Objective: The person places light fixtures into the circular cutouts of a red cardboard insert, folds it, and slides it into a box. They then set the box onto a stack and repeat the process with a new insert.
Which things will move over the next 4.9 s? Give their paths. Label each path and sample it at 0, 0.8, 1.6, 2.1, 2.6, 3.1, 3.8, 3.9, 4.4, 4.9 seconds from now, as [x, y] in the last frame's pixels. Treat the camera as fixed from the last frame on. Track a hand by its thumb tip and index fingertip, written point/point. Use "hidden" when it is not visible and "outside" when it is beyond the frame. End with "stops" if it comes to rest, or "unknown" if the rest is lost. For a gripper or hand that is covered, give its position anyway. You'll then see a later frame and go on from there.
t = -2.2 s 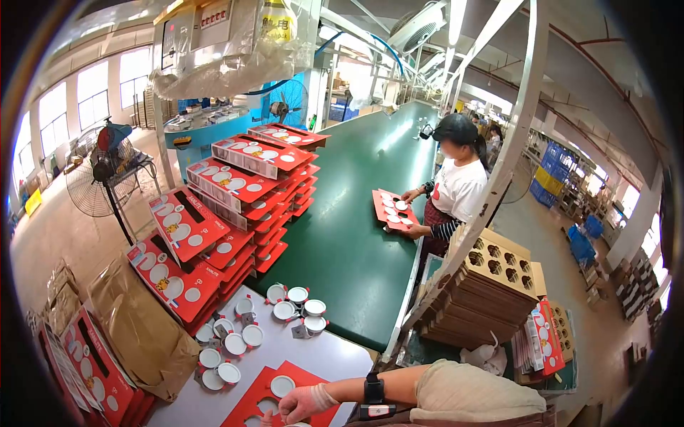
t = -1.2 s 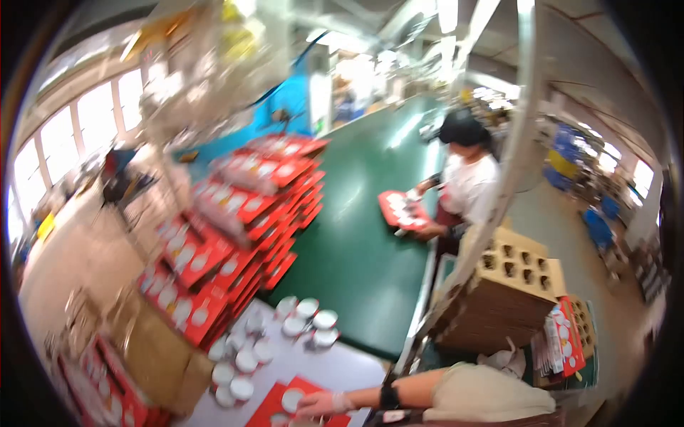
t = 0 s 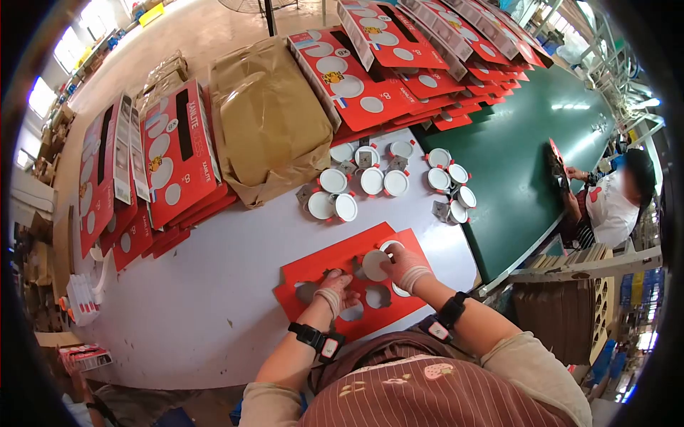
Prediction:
red cardboard insert with cutouts: [353, 283] [355, 287] [366, 287] [361, 288] stops
round white light fixture: [457, 211] [457, 211] [457, 211] [453, 211] [436, 248] [408, 304] [393, 302] [392, 301] [384, 300] [385, 295]
left hand: [350, 276]/[344, 270] [358, 285]/[353, 279] [367, 285]/[358, 285] [357, 287]/[337, 282] [406, 291]/[390, 271] [394, 317]/[397, 295] [371, 312]/[368, 305] [372, 312]/[367, 305] [376, 319]/[370, 305] [380, 316]/[371, 302]
right hand: [383, 264]/[388, 253] [378, 273]/[380, 259] [381, 276]/[380, 260] [454, 214]/[463, 210] [444, 250]/[443, 242] [415, 305]/[415, 293] [403, 302]/[410, 296] [400, 302]/[408, 296] [392, 300]/[397, 294] [395, 296]/[401, 291]

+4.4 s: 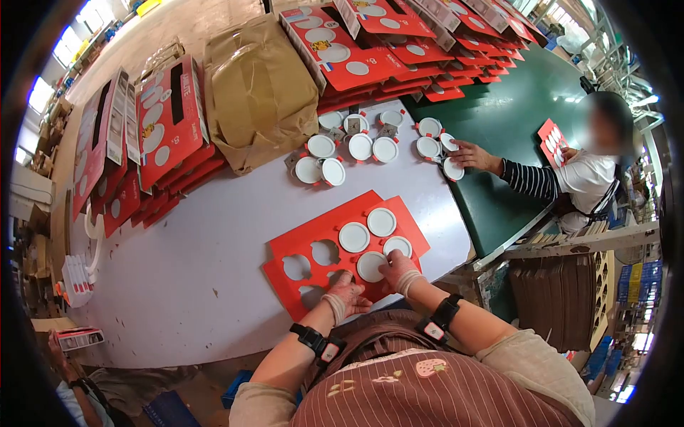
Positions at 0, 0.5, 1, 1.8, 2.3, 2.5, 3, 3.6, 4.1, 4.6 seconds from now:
round white light fixture: [372, 267] [371, 262] [375, 260] [380, 255] stops
round white light fixture: [427, 147] [427, 147] [427, 147] [424, 148] [404, 199] [381, 230] [345, 258] [346, 295] [358, 293] [350, 256]
left hand: [363, 288]/[358, 274] [367, 284]/[359, 270] [371, 282]/[364, 270] [360, 281]/[349, 270] [391, 239]/[377, 209] [377, 243]/[366, 225] [339, 270]/[349, 256] [335, 301]/[316, 271] [355, 304]/[345, 267] [312, 257]/[306, 252]
right hand: [380, 268]/[386, 262] [383, 264]/[389, 259] [386, 265]/[394, 253] [428, 156]/[435, 146] [409, 209]/[410, 189] [401, 236]/[397, 206] [348, 274]/[357, 258] [360, 304]/[358, 282] [365, 290]/[360, 277] [356, 252]/[362, 242]

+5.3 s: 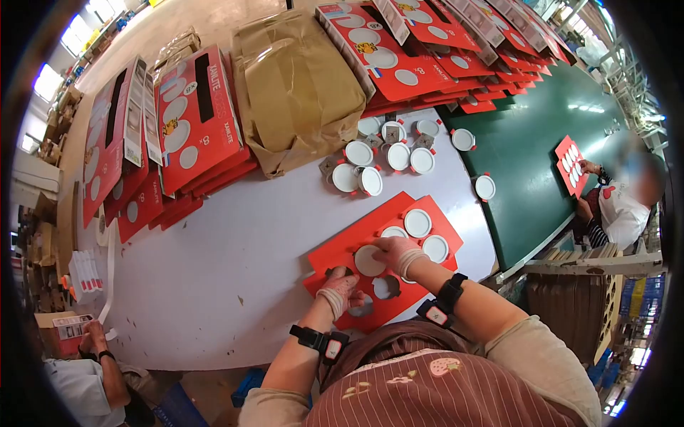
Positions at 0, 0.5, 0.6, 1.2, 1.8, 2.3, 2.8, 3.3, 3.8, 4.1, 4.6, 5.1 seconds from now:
red cardboard insert with cutouts: [384, 263] [384, 264] [385, 261] [391, 258] [399, 255] [410, 247] stops
round white light fixture: [370, 260] [369, 264] [369, 262] [378, 257] [398, 244] stops
round white light fixture: [485, 187] [485, 187] [485, 187] [485, 187] [485, 187] [483, 186] [474, 220] [427, 324] [431, 336] [414, 310] [418, 297] [425, 276]
left hand: [357, 276]/[349, 271] [360, 279]/[355, 275] [362, 277]/[356, 272] [368, 272]/[365, 265] [364, 265]/[355, 261] [376, 262]/[366, 260] [432, 264]/[425, 235] [415, 328]/[410, 284] [415, 342]/[429, 311] [409, 315]/[401, 294] [412, 306]/[407, 278] [395, 289]/[390, 283]
right hand: [377, 256]/[375, 243] [373, 256]/[368, 251] [376, 257]/[369, 250] [406, 284]/[388, 241] [484, 216]/[486, 208] [483, 192]/[490, 187] [480, 226]/[481, 214] [433, 313]/[427, 307] [425, 316]/[420, 318] [431, 301]/[423, 297] [428, 297]/[426, 286] [435, 274]/[436, 270]

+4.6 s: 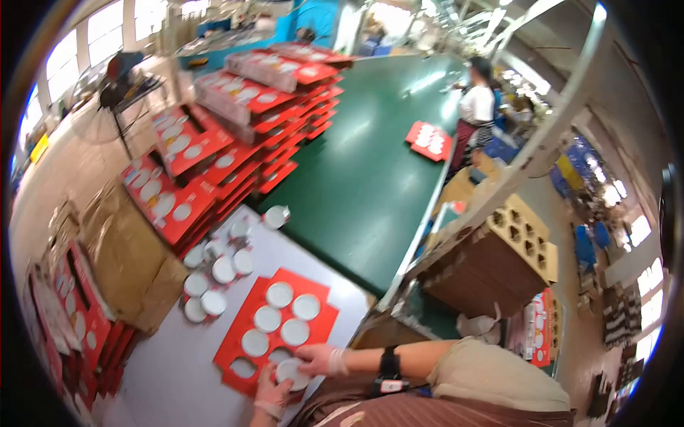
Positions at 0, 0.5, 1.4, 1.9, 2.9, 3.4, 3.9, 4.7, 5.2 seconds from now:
round white light fixture: [292, 374] [289, 354] stops
left hand: [293, 382]/[278, 363] [282, 374]/[277, 371] [284, 377]/[279, 366] [288, 373]/[276, 362] [243, 384]/[241, 377] unknown
right hand: [299, 370]/[297, 361] [297, 349]/[300, 343] [291, 349]/[286, 342] [286, 346]/[290, 338] [368, 275]/[367, 277] unknown

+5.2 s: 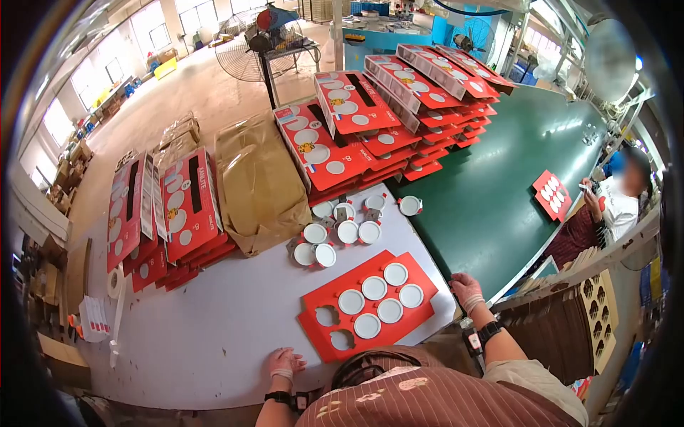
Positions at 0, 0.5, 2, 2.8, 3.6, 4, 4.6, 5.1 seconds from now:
round white light fixture: [409, 205] [409, 205] [410, 222] [317, 336] [324, 355] [337, 365] [330, 344] [340, 321]
left hand: [289, 349]/[290, 348] [289, 351]/[290, 348] [306, 360]/[300, 355] [318, 344]/[325, 327] [319, 361]/[316, 343] [333, 366]/[334, 347] [334, 349]/[329, 332] [310, 320]/[301, 304]
right hand: [452, 282]/[450, 277] [453, 283]/[450, 279] [414, 223]/[415, 217] [335, 351]/[335, 330] [332, 348]/[328, 341] [340, 350]/[340, 348] [343, 342]/[343, 339] [348, 321]/[352, 321]

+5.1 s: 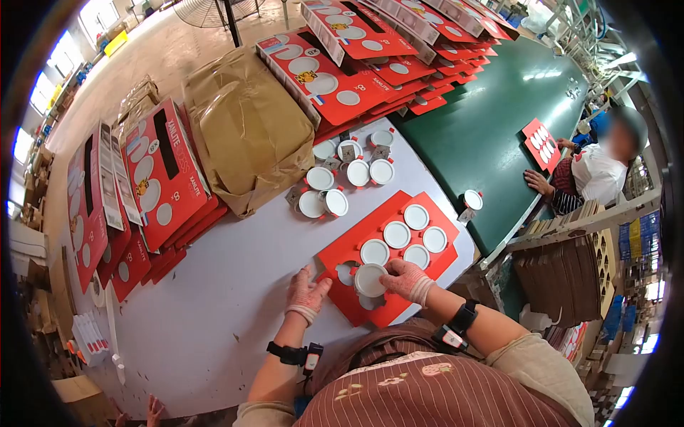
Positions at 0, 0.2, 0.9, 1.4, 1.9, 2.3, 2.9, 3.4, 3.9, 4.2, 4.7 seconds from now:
red cardboard insert with cutouts: [387, 257] [388, 257] [387, 256] [386, 258] [387, 263] [374, 256] [372, 256] [372, 256] [372, 256] [372, 256] [371, 262]
round white light fixture: [371, 280] [363, 272] [360, 279] [358, 283] [357, 286] [335, 280] stops
round white light fixture: [472, 200] [472, 200] [472, 200] [472, 200] [472, 200] [465, 208] [432, 217] [403, 289] [391, 309] [383, 321] [368, 301]
left hand: [334, 284]/[317, 266] [331, 278]/[325, 267] [336, 284]/[343, 268] [347, 291]/[352, 277] [345, 296]/[343, 294] [323, 284]/[321, 267] [349, 287]/[341, 270] [402, 302]/[402, 283] [383, 325]/[384, 306] [368, 331]/[361, 312] [341, 315]/[339, 303]
right hand: [381, 279]/[382, 277] [374, 269]/[380, 267] [370, 276]/[373, 271] [367, 279]/[370, 272] [368, 283]/[377, 271] [469, 213]/[479, 209] [447, 217]/[444, 209] [416, 297]/[419, 278] [406, 321]/[406, 305] [395, 324]/[396, 309] [376, 301]/[381, 289]

